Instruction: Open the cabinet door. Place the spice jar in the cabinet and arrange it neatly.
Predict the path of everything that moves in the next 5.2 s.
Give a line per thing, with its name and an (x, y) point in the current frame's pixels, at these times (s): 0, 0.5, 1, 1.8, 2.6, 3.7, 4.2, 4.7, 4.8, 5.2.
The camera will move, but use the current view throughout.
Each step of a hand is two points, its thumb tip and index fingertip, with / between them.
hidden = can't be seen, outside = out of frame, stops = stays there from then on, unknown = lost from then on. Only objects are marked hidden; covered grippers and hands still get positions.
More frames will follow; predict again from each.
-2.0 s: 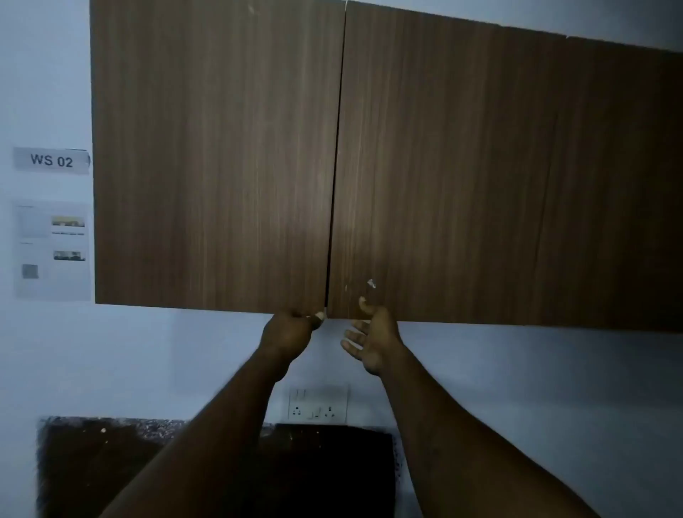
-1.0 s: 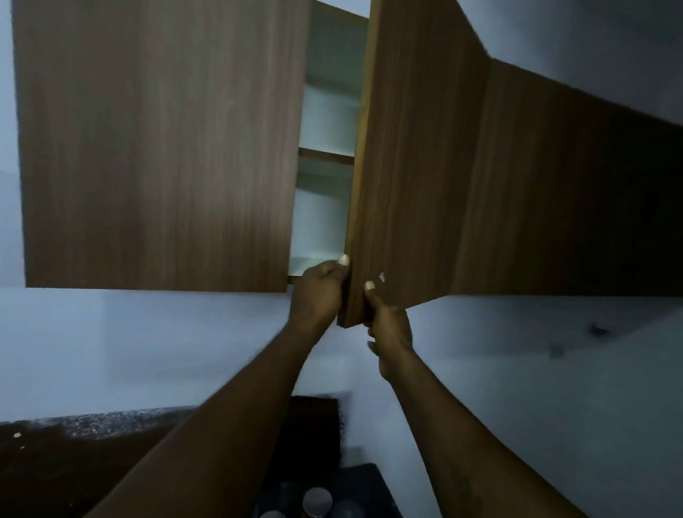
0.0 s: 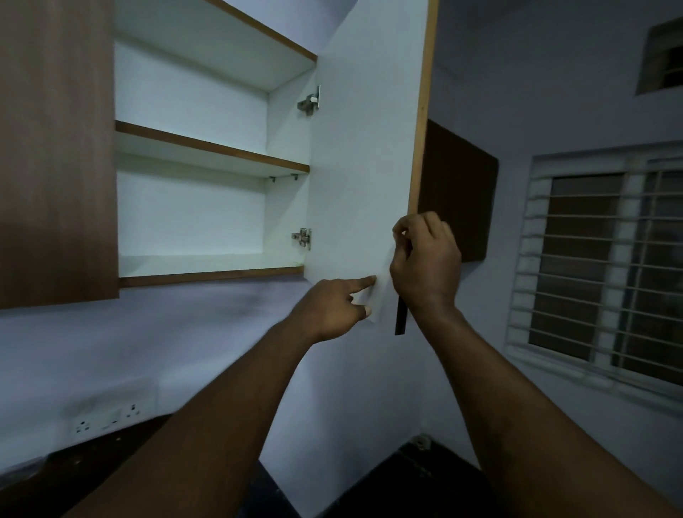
wooden cabinet door: (368, 155) (403, 162) (363, 246) stops
wooden cabinet door: (58, 150) (58, 150) (58, 150) outside outside hidden outside outside outside hidden
left hand: (370, 306)/(373, 274) (419, 303)/(419, 267) (330, 302)/(335, 283) (132, 278)/(124, 253) outside unknown
right hand: (403, 237)/(400, 230) (447, 289)/(443, 275) (368, 270)/(368, 273) (153, 299)/(149, 293) outside unknown

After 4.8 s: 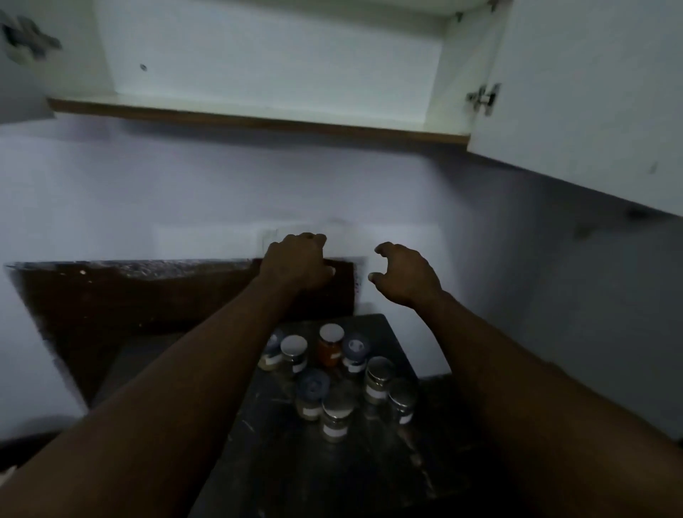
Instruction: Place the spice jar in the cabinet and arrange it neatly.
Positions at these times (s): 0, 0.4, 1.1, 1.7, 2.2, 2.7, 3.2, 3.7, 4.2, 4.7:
steel-lidded jar with a little dark spice: (401, 402) (401, 402) (406, 397) (407, 264) (428, 102) (439, 111) (446, 110) stops
steel-lidded jar of brown sticks: (337, 414) (337, 414) (337, 414) (337, 414) (337, 414) (337, 414) (337, 414) (337, 414) (340, 413) (349, 400)
left hand: (334, 271)/(321, 240) (381, 341)/(372, 319) (407, 413)/(400, 378) (401, 266)/(400, 237) (422, 93)/(418, 56) (436, 116)/(440, 70) (433, 113)/(431, 74) (368, 273)/(373, 268) (334, 412)/(327, 386) (337, 394)/(336, 387)
right hand: (369, 277)/(378, 251) (393, 351)/(396, 338) (397, 404)/(410, 381) (400, 263)/(420, 240) (426, 85)/(446, 64) (444, 89)/(453, 84) (448, 98)/(459, 73) (375, 277)/(377, 277) (338, 430)/(349, 399) (335, 404)/(352, 379)

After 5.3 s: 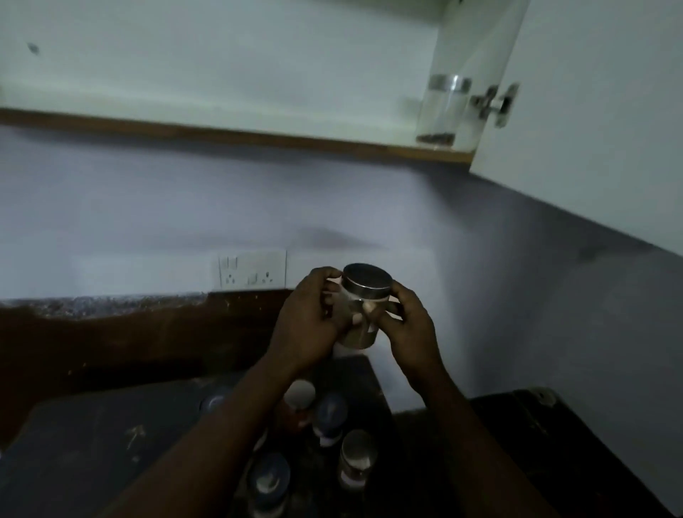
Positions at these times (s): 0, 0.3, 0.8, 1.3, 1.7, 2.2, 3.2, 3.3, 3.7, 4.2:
steel-lidded jar of brown sticks: (362, 305) (406, 144) (401, 111) stops
blue-lidded jar of tan powder: (269, 484) (269, 484) (269, 484) (269, 484) (269, 484) (269, 484) (275, 400) (281, 376) (301, 263) (349, 84)
left hand: (363, 312)/(346, 275) (410, 131)/(384, 95) (403, 107)/(394, 73) (404, 134)/(389, 91) (338, 222)/(344, 208) (268, 432)/(274, 428) (262, 419)/(256, 384) (271, 393)/(256, 356) (299, 270)/(272, 228) (343, 91)/(324, 28)
right hand: (368, 304)/(379, 281) (407, 130)/(442, 94) (403, 88)/(426, 72) (408, 113)/(433, 84) (356, 222)/(355, 210) (281, 445)/(280, 431) (285, 406)/(296, 382) (297, 380)/(305, 357) (297, 260)/(336, 225) (353, 51)/(379, 43)

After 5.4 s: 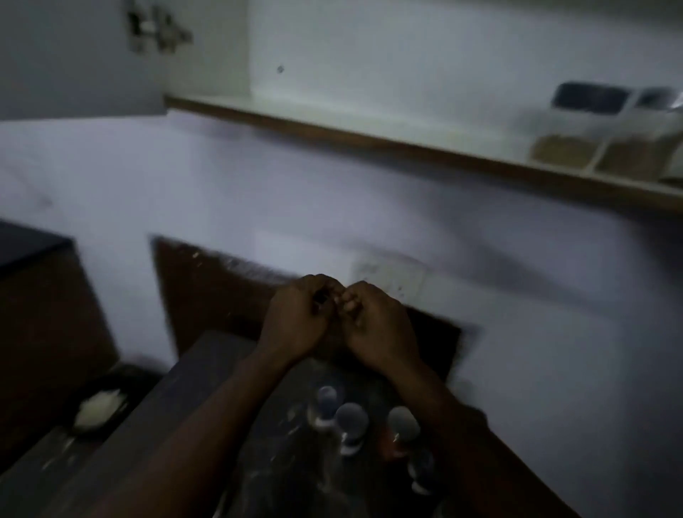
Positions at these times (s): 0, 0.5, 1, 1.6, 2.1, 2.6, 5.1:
steel-lidded jar of green spice: (190, 502) (190, 502) (190, 500) (266, 383) (453, 164) (510, 117) hidden
steel-lidded jar of bay leaves: outside outside outside outside hidden hidden (463, 492)
left hand: (330, 303)/(340, 294) (173, 469)/(179, 445) outside/(187, 483) (259, 401)/(252, 362) (458, 172)/(427, 124) (511, 140)/(490, 77) (444, 486)/(461, 470)
right hand: (340, 309)/(346, 306) (189, 481)/(196, 459) outside/(209, 470) (271, 387)/(290, 362) (462, 148)/(505, 128) (517, 111)/(535, 98) (449, 494)/(485, 467)

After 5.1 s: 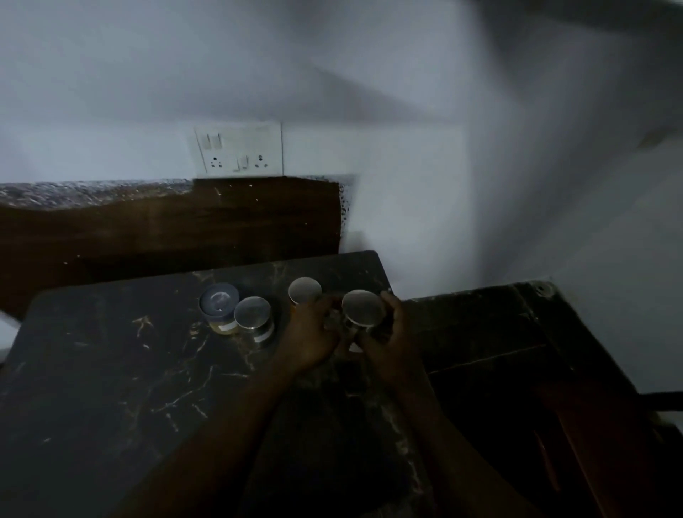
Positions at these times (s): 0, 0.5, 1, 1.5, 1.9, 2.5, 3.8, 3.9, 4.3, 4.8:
steel-lidded jar of bay leaves: (361, 319) (256, 69) outside outside outside outside stops
blue-lidded jar of dark spice: (334, 316) (334, 316) (334, 316) (334, 316) (334, 316) (334, 316) (342, 319) (339, 318) (306, 263) (178, 7)
left hand: (344, 323)/(356, 303) (254, 88)/outside outside outside outside (204, 99)/(210, 73) (332, 319)/(333, 307) (326, 319)/(325, 303) (282, 274)/(273, 241) outside
right hand: (351, 326)/(377, 291) (285, 61)/(316, 8) outside outside outside (232, 104)/(229, 92) (333, 329)/(352, 305) (331, 327)/(352, 302) (302, 272)/(322, 246) outside

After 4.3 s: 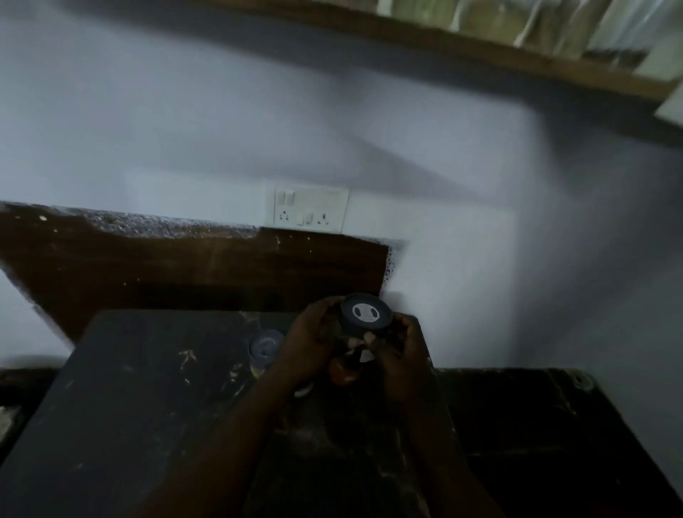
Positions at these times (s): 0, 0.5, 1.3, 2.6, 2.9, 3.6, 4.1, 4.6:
blue-lidded jar of dark spice: (364, 325) (287, 79) outside hidden hidden outside stops
steel-lidded jar of dark whole spice: (298, 366) (298, 366) (298, 366) (298, 366) (296, 365) (289, 269) outside outside
left hand: (350, 336)/(344, 302) (289, 66)/outside outside (266, 373)/(267, 361) (287, 370)/(285, 358) (284, 289)/(268, 245) outside outside
right hand: (369, 336)/(388, 313) (330, 56)/(351, 64) outside (288, 373)/(308, 347) (289, 379)/(311, 342) (285, 276)/(317, 250) outside outside

